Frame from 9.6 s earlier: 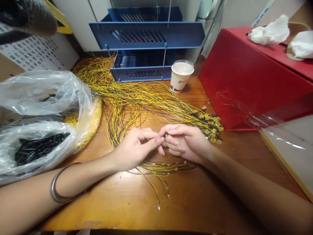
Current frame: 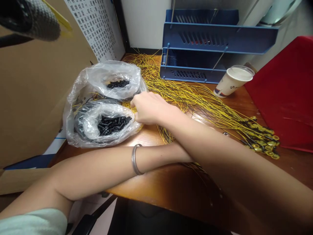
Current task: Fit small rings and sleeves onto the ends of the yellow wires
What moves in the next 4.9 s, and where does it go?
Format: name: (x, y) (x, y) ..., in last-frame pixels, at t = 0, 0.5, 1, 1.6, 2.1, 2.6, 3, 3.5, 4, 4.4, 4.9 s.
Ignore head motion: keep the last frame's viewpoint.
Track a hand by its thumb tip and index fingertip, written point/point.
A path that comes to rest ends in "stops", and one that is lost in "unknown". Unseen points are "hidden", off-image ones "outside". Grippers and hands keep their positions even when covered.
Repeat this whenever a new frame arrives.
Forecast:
yellow wire with black sleeve: hidden hidden hidden (220, 123) (214, 118) (217, 121) (217, 123) (217, 124) (221, 125) (219, 128) (220, 130)
small yellow ring: hidden hidden (216, 97) (222, 111) (227, 121) (227, 124) (224, 124) (225, 126) (224, 128) (221, 131) (220, 131)
right hand: (142, 113)/(134, 109) (138, 107)/(134, 107) (217, 102)/(211, 100) (227, 125)/(221, 118) (232, 125)/(221, 116) (228, 129)/(221, 123) (226, 129)/(222, 122) (224, 130)/(224, 125) (226, 131)/(225, 127) (222, 133)/(222, 127) (224, 134)/(222, 129)

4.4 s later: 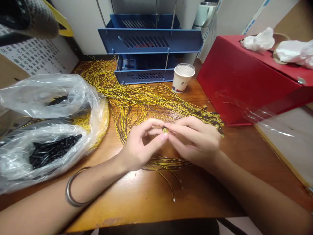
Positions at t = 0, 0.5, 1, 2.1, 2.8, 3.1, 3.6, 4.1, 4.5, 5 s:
yellow wire with black sleeve: (164, 129) (164, 130) (164, 128) (163, 127) (164, 132) (163, 136) (162, 139) (161, 149) (161, 150) (159, 154)
small yellow ring: (165, 131) (164, 131) (165, 128) (162, 127) (163, 135) (162, 140) (163, 143) (163, 154) (162, 156) (158, 160)
left hand: (169, 136)/(169, 129) (168, 133)/(169, 131) (167, 132)/(171, 126) (165, 131)/(169, 129) (172, 138)/(174, 124) (175, 144)/(179, 128) (176, 147)/(181, 133) (179, 157)/(183, 142) (179, 161)/(188, 144) (184, 171)/(189, 144)
right hand: (168, 132)/(165, 127) (168, 132)/(164, 129) (170, 131)/(164, 126) (167, 132)/(171, 131) (168, 135)/(169, 146) (167, 139)/(165, 147) (170, 143)/(176, 157) (165, 153)/(164, 157) (164, 152)/(164, 158) (164, 151)/(168, 159)

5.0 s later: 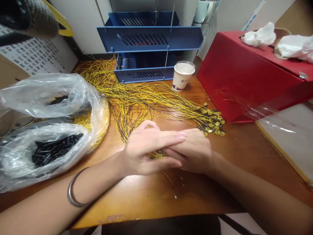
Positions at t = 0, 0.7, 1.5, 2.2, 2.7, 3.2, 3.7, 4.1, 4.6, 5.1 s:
yellow wire with black sleeve: (159, 151) (162, 151) (171, 122) (168, 123) (168, 124) (167, 122) (167, 123) (166, 125) (165, 128) (166, 130)
small yellow ring: (159, 157) (163, 157) (167, 123) (164, 123) (164, 123) stops
left hand: (184, 168)/(190, 140) (184, 171)/(190, 140) (171, 136)/(169, 117) (164, 130)/(167, 120) (165, 129)/(166, 124) (165, 129)/(166, 121) (164, 126)/(166, 125) (165, 126)/(169, 127) (165, 127)/(170, 131) (165, 128)/(169, 136)
right hand: (165, 148)/(169, 156) (165, 149)/(173, 158) (169, 129)/(169, 135) (167, 132)/(165, 127) (171, 130)/(164, 122) (170, 127)/(165, 119) (167, 127)/(163, 119) (168, 125)/(160, 119) (168, 124)/(161, 122) (169, 124)/(163, 127)

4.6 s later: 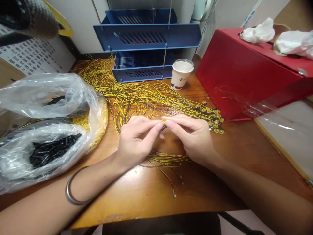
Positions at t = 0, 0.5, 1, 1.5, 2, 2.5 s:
left hand: (163, 126)/(169, 130) (163, 127)/(168, 135) (162, 126)/(166, 137) (163, 126)/(168, 131) (166, 125)/(166, 116) (165, 126)/(169, 120)
right hand: (167, 123)/(160, 121) (167, 123)/(161, 126) (166, 126)/(160, 128) (166, 123)/(161, 120) (167, 120)/(163, 121) (167, 121)/(168, 123)

